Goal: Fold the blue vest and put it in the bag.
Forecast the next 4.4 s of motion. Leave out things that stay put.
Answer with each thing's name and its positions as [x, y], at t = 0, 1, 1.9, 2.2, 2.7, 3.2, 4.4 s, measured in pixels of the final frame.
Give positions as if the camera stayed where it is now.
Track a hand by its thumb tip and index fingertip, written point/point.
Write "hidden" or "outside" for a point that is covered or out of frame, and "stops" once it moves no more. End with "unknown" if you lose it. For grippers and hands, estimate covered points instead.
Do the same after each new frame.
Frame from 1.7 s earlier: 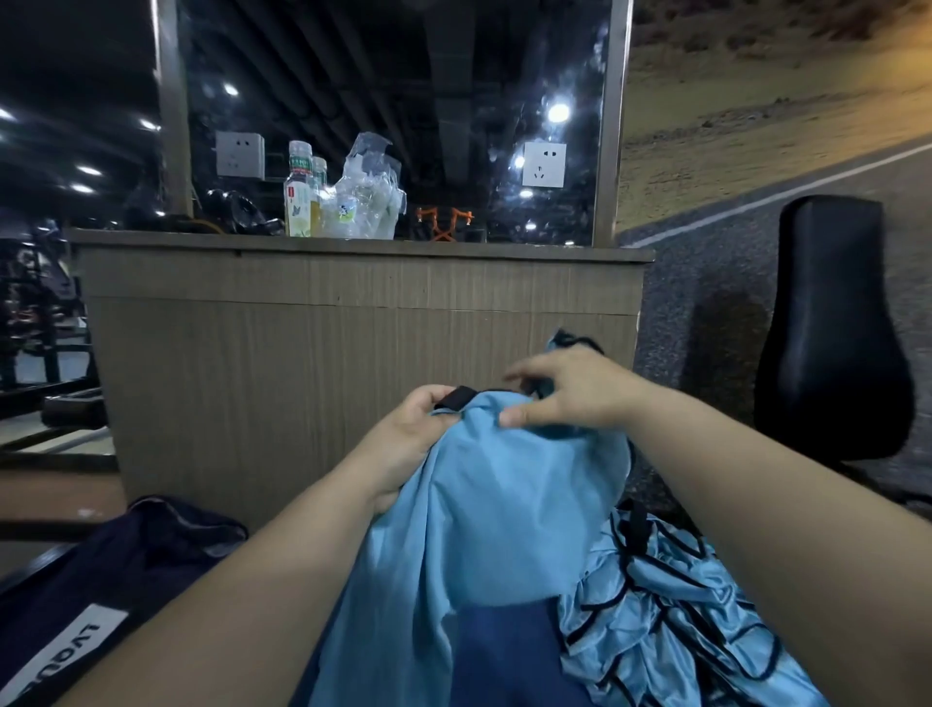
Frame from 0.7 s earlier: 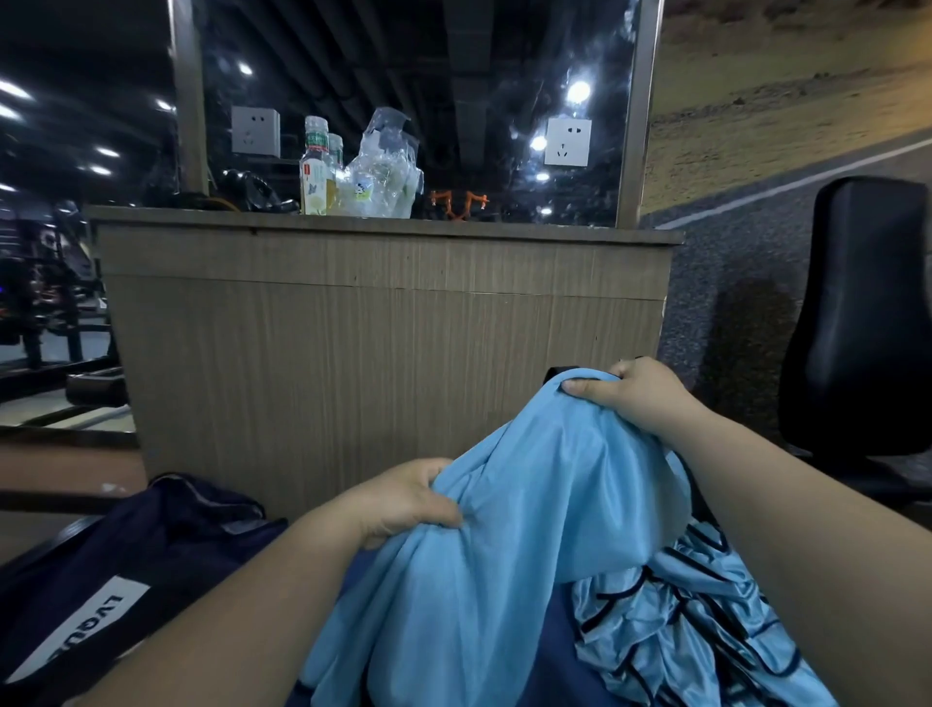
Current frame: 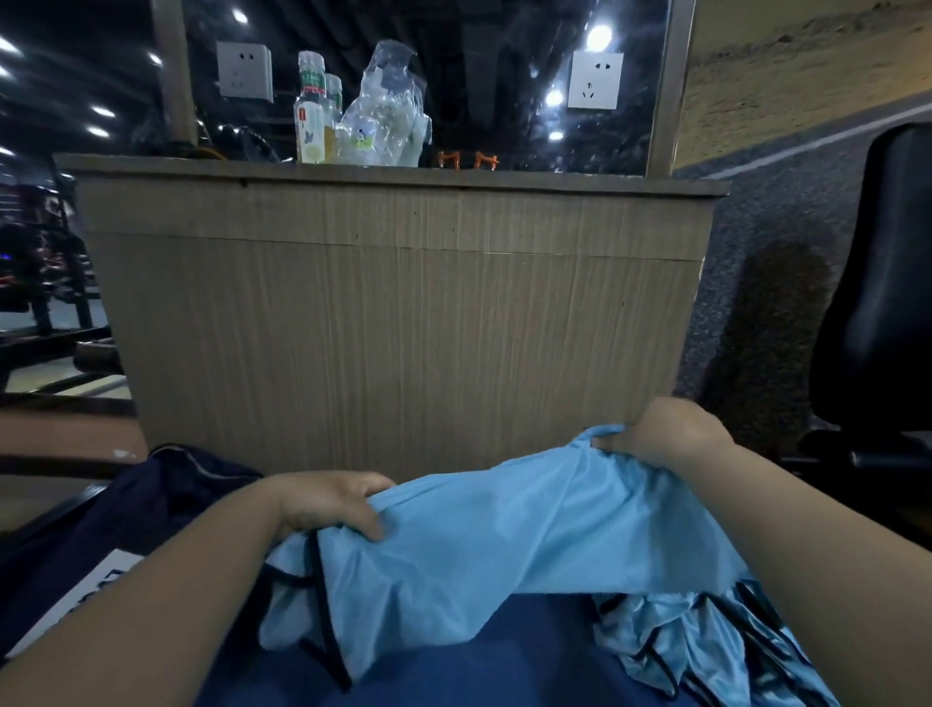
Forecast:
light blue vest with black trim: [502, 539] [475, 616] [491, 604] [504, 614] [533, 646] [482, 636] [454, 644]
left hand: [383, 548]/[406, 514] [432, 618]/[388, 562] [292, 538]/[312, 520] [419, 582]/[429, 561] [533, 679]/[495, 594] [567, 619]/[556, 602] [416, 623]/[411, 552]
right hand: [587, 438]/[635, 441] [650, 573]/[643, 549] [652, 520]/[653, 544] [666, 518]/[664, 539] [683, 510]/[676, 522] [605, 487]/[601, 505] outside/[564, 704]

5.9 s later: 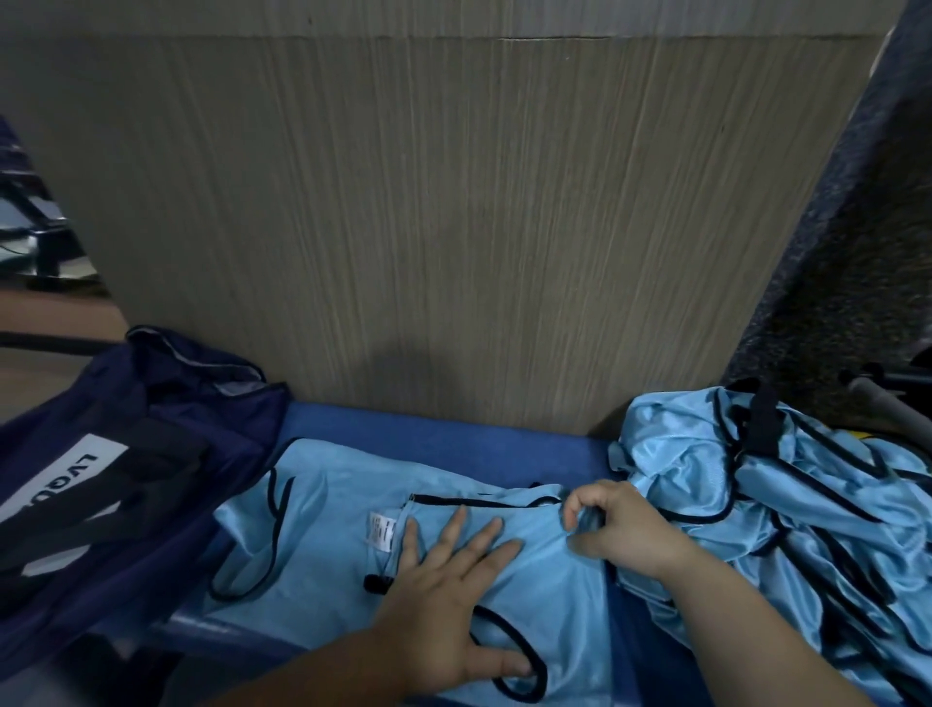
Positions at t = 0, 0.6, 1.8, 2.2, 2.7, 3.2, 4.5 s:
light blue vest with black trim: [408, 561] [405, 559] [518, 561] [461, 548] [450, 560] [454, 564] [449, 539]
left hand: [530, 655]/[509, 550] [521, 622]/[517, 534] [472, 470]/[498, 492] [433, 485]/[446, 469] [371, 504]/[359, 467] [407, 629]/[420, 514] [360, 652]/[408, 574]
right hand: [568, 551]/[566, 534] [541, 593]/[559, 591] [564, 474]/[556, 429] [459, 535]/[468, 459] [493, 557]/[496, 492] [493, 576]/[497, 488] [538, 584]/[502, 579]

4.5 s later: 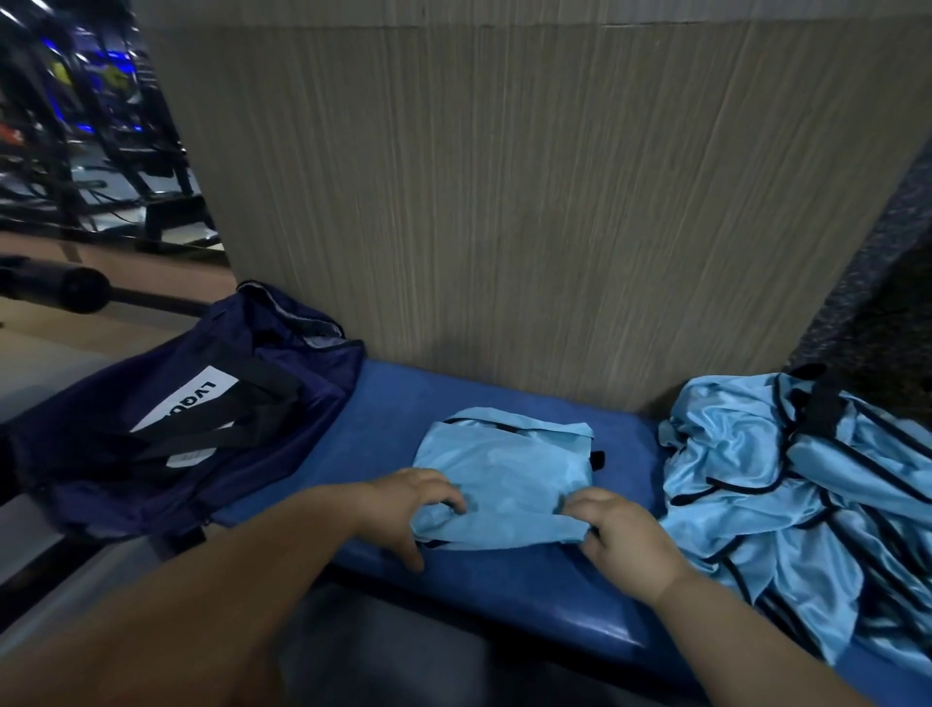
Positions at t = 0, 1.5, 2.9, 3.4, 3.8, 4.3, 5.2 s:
light blue vest with black trim: [505, 481] [533, 491] [532, 512] [521, 498] [433, 467] [279, 382] [186, 362]
navy duffel bag: [197, 415] [197, 415] [197, 415] [197, 415] [197, 415] [197, 415] [229, 441]
left hand: [425, 561]/[467, 506] [481, 557]/[493, 507] [481, 501]/[489, 441] [478, 487]/[478, 477] [402, 454]/[402, 440] [241, 387]/[247, 346] [165, 367]/[156, 344]
right hand: [583, 530]/[550, 522] [592, 572]/[570, 503] [582, 496]/[585, 486] [564, 466]/[572, 451] [485, 427]/[490, 434] [350, 367]/[344, 374] [314, 395]/[308, 390]

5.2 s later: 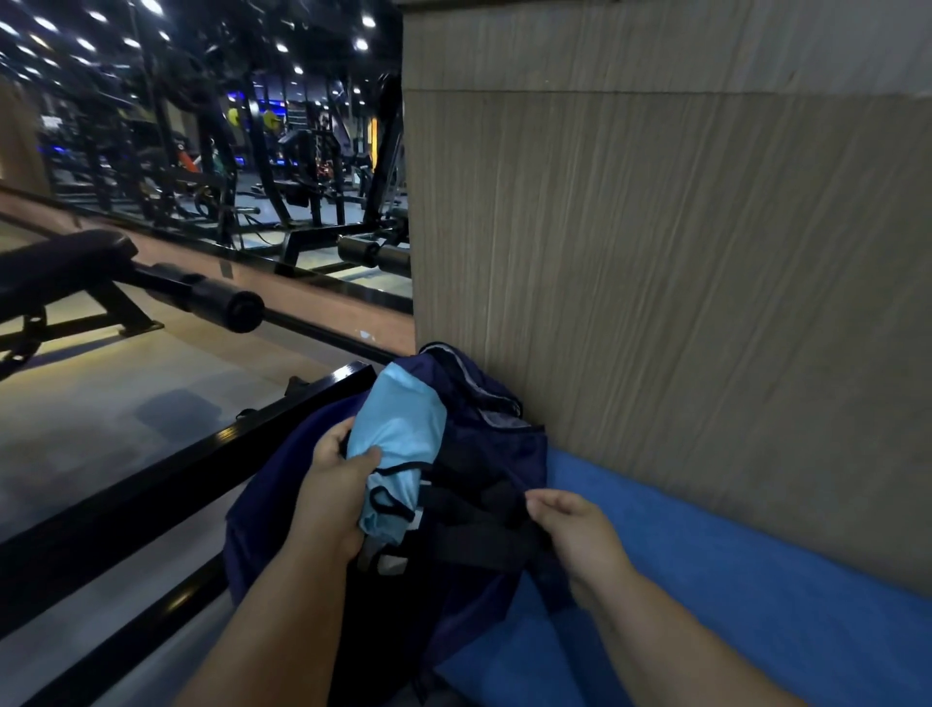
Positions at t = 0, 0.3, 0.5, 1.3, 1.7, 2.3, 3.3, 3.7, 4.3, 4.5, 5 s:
light blue vest with black trim: [396, 445] [360, 427] [337, 425] [439, 446] [453, 462] [459, 484] [468, 498] [464, 493] [455, 503] stops
navy duffel bag: [408, 532] [406, 530] [412, 525] [406, 527] [404, 528] [398, 519] [397, 518] [406, 510] [404, 509] [396, 507] [396, 507]
left hand: [378, 451]/[367, 419] [345, 430]/[330, 403] [325, 432]/[309, 414] [423, 456]/[413, 426] [437, 473]/[431, 446] [431, 483]/[436, 484] [408, 544]/[396, 507] [319, 453]/[331, 462] [299, 434]/[279, 417] [369, 452]/[349, 402] [401, 531]/[401, 463]
right hand: [525, 505]/[521, 499] [649, 503]/[642, 492] [736, 516]/[728, 508] [486, 443]/[517, 415] [524, 517]/[522, 455] [452, 515]/[448, 473] [466, 532]/[463, 476] [467, 523]/[461, 469] [455, 539]/[450, 485] [447, 535]/[447, 489] [439, 546]/[452, 494]

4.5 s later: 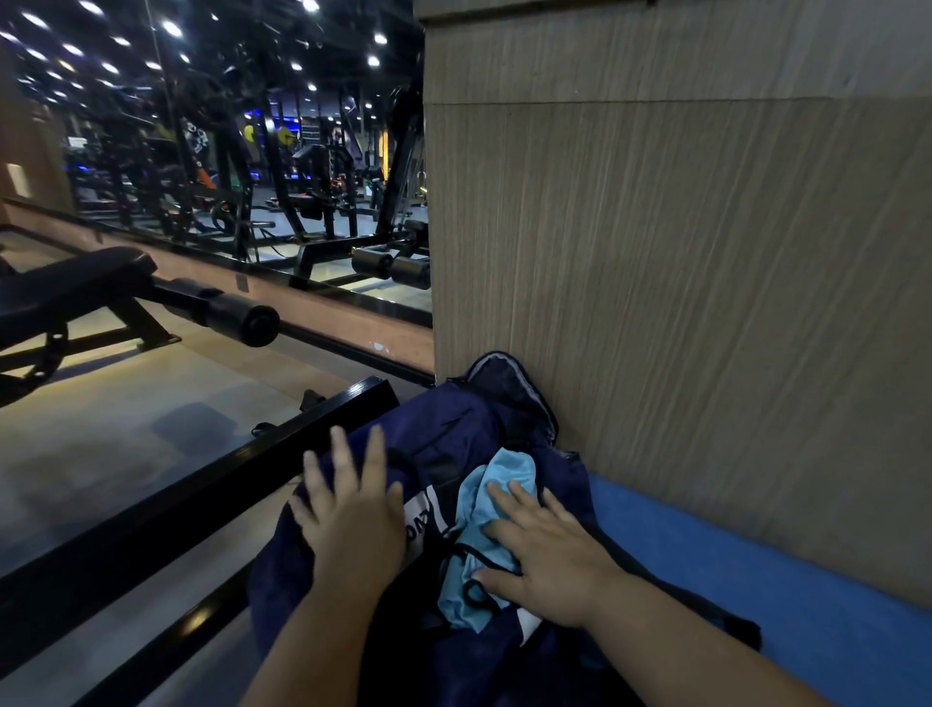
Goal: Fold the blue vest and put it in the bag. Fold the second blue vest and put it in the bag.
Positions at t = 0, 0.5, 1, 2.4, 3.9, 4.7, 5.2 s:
light blue vest with black trim: [484, 532] [481, 534] [483, 540] [496, 506] stops
navy duffel bag: [422, 539] [422, 539] [420, 545] [423, 532] [928, 660] stops
left hand: [392, 479]/[371, 426] [425, 562]/[424, 488] [415, 512]/[416, 517] [445, 491]/[412, 464] [732, 581]/[687, 512] [769, 655]/[719, 584] outside
right hand: [478, 574]/[473, 517] [468, 582]/[478, 522] [473, 592]/[480, 528] [554, 529]/[544, 515] [843, 672]/[788, 592] outside outside

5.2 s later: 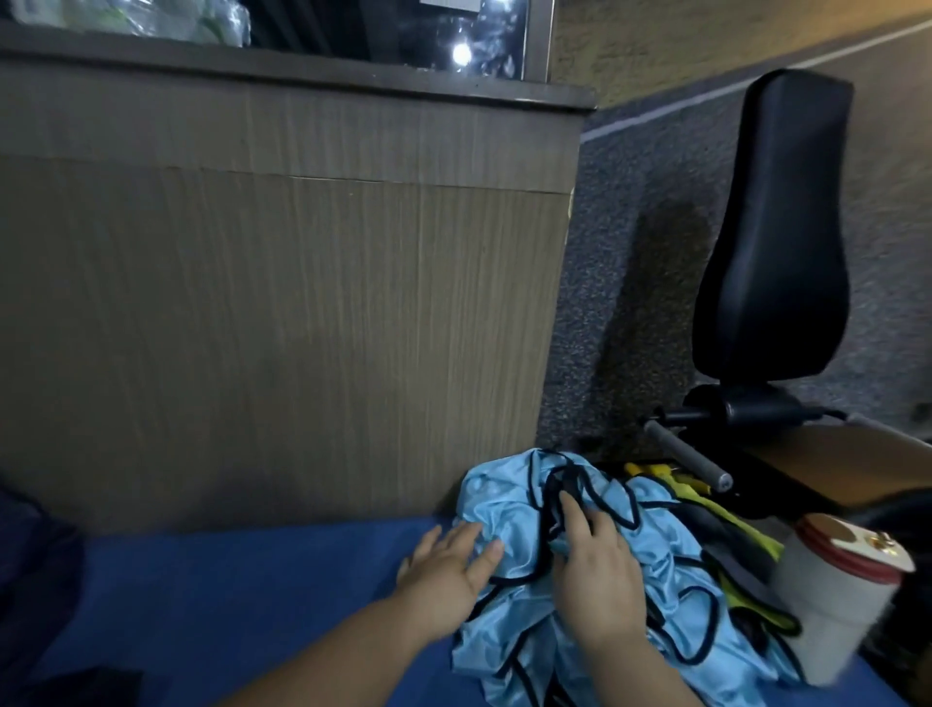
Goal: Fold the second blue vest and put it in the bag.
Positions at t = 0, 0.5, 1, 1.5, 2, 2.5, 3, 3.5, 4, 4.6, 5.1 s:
light blue vest with black trim: [532, 568] [523, 564] [509, 561] [473, 578] [464, 596] [441, 614] [451, 634] [464, 629] [452, 650] [449, 653] [433, 598]
left hand: [497, 540]/[479, 519] [527, 480]/[518, 496] [498, 512]/[492, 504] [406, 536]/[408, 532] [407, 555]/[396, 571] [301, 539]/[310, 556] [316, 583]/[297, 561] [313, 642]/[323, 629] [440, 550]/[454, 538] [478, 542]/[476, 542] [366, 449]/[372, 456]
right hand: [556, 540]/[570, 475] [552, 585]/[547, 555] [494, 576]/[507, 499] [501, 585]/[486, 554] [479, 580]/[499, 536] [517, 600]/[530, 576] [526, 609]/[499, 594] [597, 532]/[570, 514] [528, 562]/[503, 560] [481, 600]/[485, 540] [525, 575]/[524, 575]

